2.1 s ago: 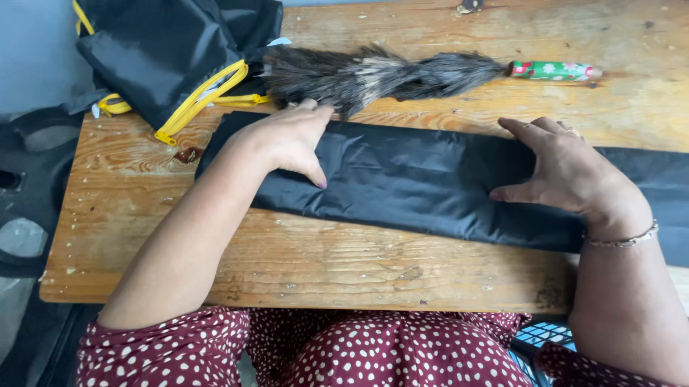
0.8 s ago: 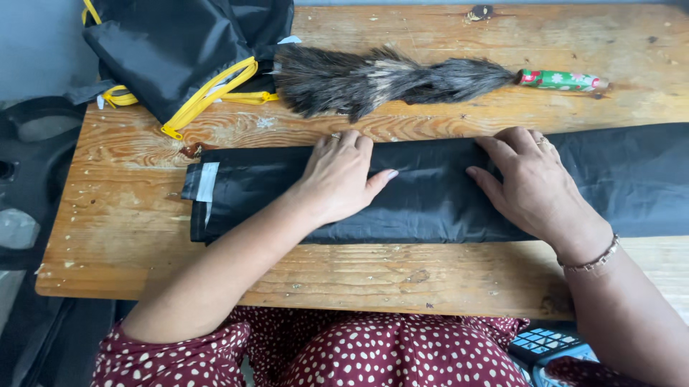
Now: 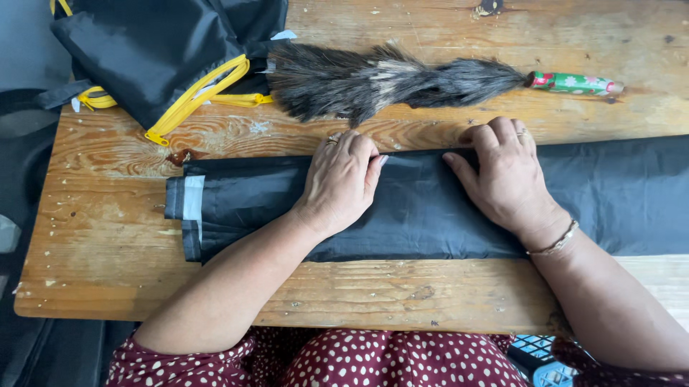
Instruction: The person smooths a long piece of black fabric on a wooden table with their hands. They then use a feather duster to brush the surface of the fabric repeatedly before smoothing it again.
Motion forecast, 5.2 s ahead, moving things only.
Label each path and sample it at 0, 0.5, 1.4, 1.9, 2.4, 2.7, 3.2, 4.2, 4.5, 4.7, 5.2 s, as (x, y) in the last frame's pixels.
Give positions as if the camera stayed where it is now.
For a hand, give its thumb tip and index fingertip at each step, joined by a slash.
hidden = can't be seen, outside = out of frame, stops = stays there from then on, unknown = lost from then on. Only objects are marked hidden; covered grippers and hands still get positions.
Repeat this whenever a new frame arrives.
long folded black fabric: (463, 204) (465, 203) (465, 198) (463, 194) (465, 196) (468, 198) (466, 200) (479, 197) (487, 199) (491, 201) (494, 197)
left hand: (382, 160)/(371, 157) (379, 160)/(374, 162) (368, 155)/(368, 152) (367, 155)/(363, 156) (368, 155)/(364, 160) (365, 158)/(363, 161) (367, 158)/(368, 161) (368, 181)/(335, 135) (378, 184)/(346, 135) (382, 187)/(355, 137) (433, 219)/(408, 159)
right hand: (449, 159)/(467, 137) (436, 188)/(469, 124) (438, 181)/(484, 116) (459, 160)/(493, 103) (419, 192)/(431, 131) (435, 181)/(470, 116) (445, 167)/(470, 120) (447, 175)/(459, 143) (430, 191)/(441, 135) (413, 215)/(408, 157) (415, 207)/(418, 147)

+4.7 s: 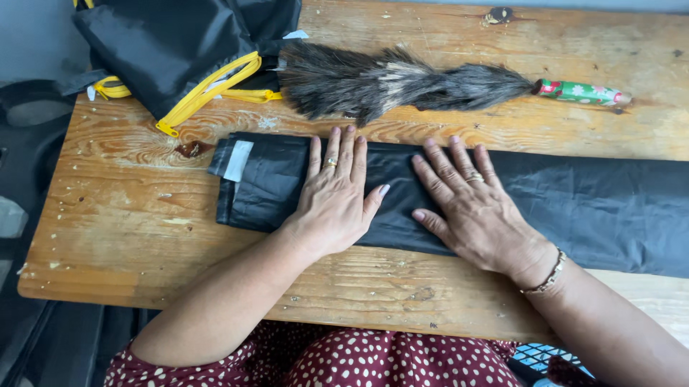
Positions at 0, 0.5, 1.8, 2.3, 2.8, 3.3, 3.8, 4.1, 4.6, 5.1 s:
long folded black fabric: (495, 205) (498, 201) (507, 205) (494, 207) (418, 204) (330, 210) (301, 202) (280, 207) (257, 211) (262, 207)
left hand: (387, 188)/(362, 138) (437, 220)/(414, 161) (364, 149)/(306, 113) (421, 222)/(399, 159) (414, 216)/(415, 161) (331, 224)/(331, 171) (420, 195)/(421, 146) (382, 193)/(381, 145) (418, 178)/(398, 134) (434, 166)/(409, 145)
right hand: (416, 216)/(414, 159) (419, 209)/(424, 150) (428, 215)/(432, 150) (416, 214)/(426, 152) (413, 210)/(423, 153) (433, 202)/(457, 142) (422, 203)/(446, 141) (465, 171)/(487, 121) (473, 150)/(496, 160) (484, 173)/(492, 188)

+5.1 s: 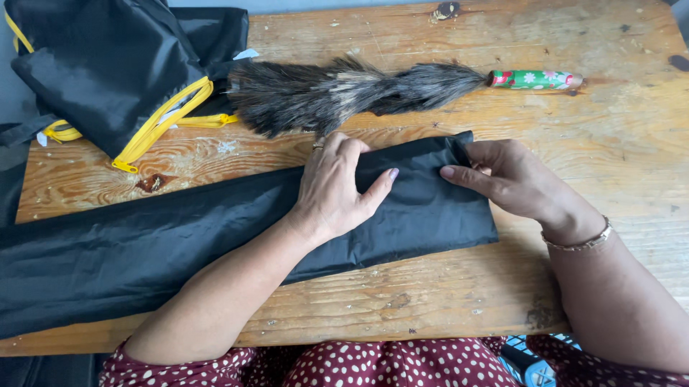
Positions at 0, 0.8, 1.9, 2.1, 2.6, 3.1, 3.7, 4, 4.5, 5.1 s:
long folded black fabric: (226, 236) (212, 240) (206, 242) (207, 242) (209, 241) (206, 243) (213, 240) (209, 240) (210, 241) (235, 235)
left hand: (393, 173)/(368, 155) (353, 155)/(359, 136) (373, 180)/(373, 163) (375, 184)/(371, 157) (372, 185)/(369, 160) (377, 180)/(373, 137) (381, 186)/(364, 133) (381, 187)/(364, 134) (378, 186)/(365, 135) (385, 199)/(372, 137)
right hand: (445, 173)/(455, 187) (387, 202)/(406, 136) (347, 259)/(357, 177) (378, 211)/(386, 148) (365, 246)/(369, 170) (417, 169)/(446, 112) (413, 174)/(438, 118) (368, 223)/(378, 153) (400, 182)/(424, 120) (352, 235)/(357, 172)

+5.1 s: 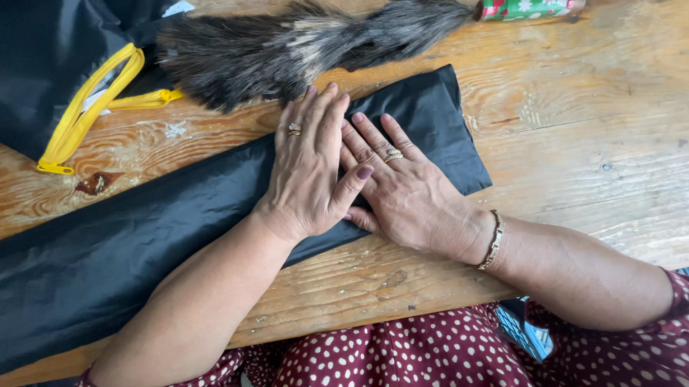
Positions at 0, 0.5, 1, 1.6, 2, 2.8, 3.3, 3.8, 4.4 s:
long folded black fabric: (196, 234) (190, 232) (185, 230) (176, 238) (178, 238) (176, 236) (180, 236) (180, 240) (260, 208)
left hand: (367, 171)/(345, 96) (375, 168)/(346, 98) (369, 173)/(340, 92) (370, 177)/(328, 87) (372, 176)/(335, 91) (377, 177)/(341, 94) (368, 176)/(335, 92) (371, 164)/(348, 113) (311, 149)/(302, 117)
right hand: (336, 214)/(332, 141) (383, 152)/(401, 74) (361, 189)/(352, 121) (349, 201)/(341, 130) (414, 110)/(446, 40) (369, 156)/(383, 80) (414, 108)/(441, 53) (377, 164)/(381, 89) (406, 155)/(391, 101)

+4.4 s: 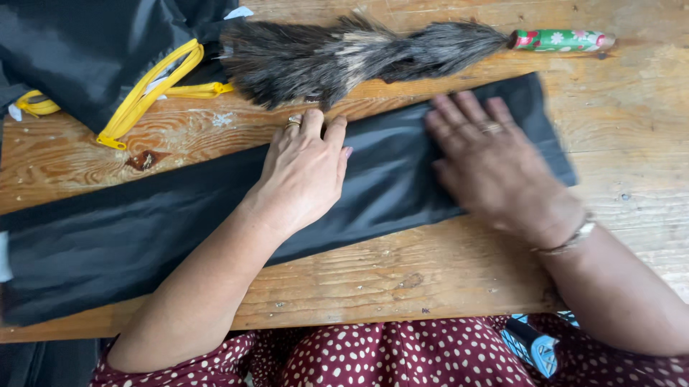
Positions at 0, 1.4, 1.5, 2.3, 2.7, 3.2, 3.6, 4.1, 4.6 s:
long folded black fabric: (293, 200) (375, 181) (374, 182) (374, 182) (372, 182) (392, 177) (417, 171) (422, 168) (519, 140)
left hand: (347, 150)/(341, 121) (342, 130)/(345, 130) (346, 128)/(346, 130) (346, 131)/(347, 127) (347, 130)/(347, 127) (350, 156)/(333, 133) (352, 140)/(340, 136) (358, 135)/(345, 130) (341, 132)/(327, 119)
right hand: (435, 165)/(425, 114) (454, 131)/(490, 73) (452, 130)/(502, 70) (359, 239)/(351, 174) (453, 131)/(489, 76) (429, 165)/(446, 107) (367, 226)/(361, 161) (368, 222)/(359, 157) (428, 151)/(447, 109)

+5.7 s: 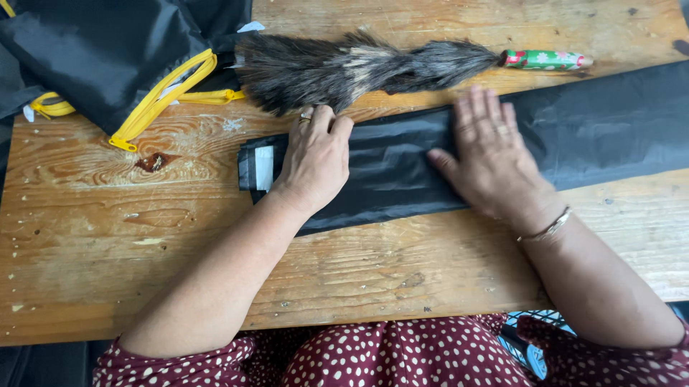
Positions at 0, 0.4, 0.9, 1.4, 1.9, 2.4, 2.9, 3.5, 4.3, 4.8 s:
long folded black fabric: (533, 146) (535, 166) (479, 183) (481, 181) (468, 190) (450, 174) (382, 183) (353, 185) (369, 194) (376, 193)
left hand: (340, 135)/(342, 137) (326, 150)/(338, 138) (418, 206)/(395, 142) (367, 194)/(324, 137) (304, 208)/(278, 163) (329, 233)/(321, 180) (336, 176)/(319, 135) (330, 193)/(318, 143) (346, 208)/(329, 153) (343, 213)/(326, 156)
right hand: (433, 157)/(462, 97) (381, 211)/(384, 148) (393, 216)/(376, 160) (463, 191)/(499, 137) (467, 207)/(512, 161) (507, 181)/(520, 136) (371, 205)/(380, 152) (517, 147)/(569, 114) (469, 170)/(509, 121) (498, 163)/(523, 108)

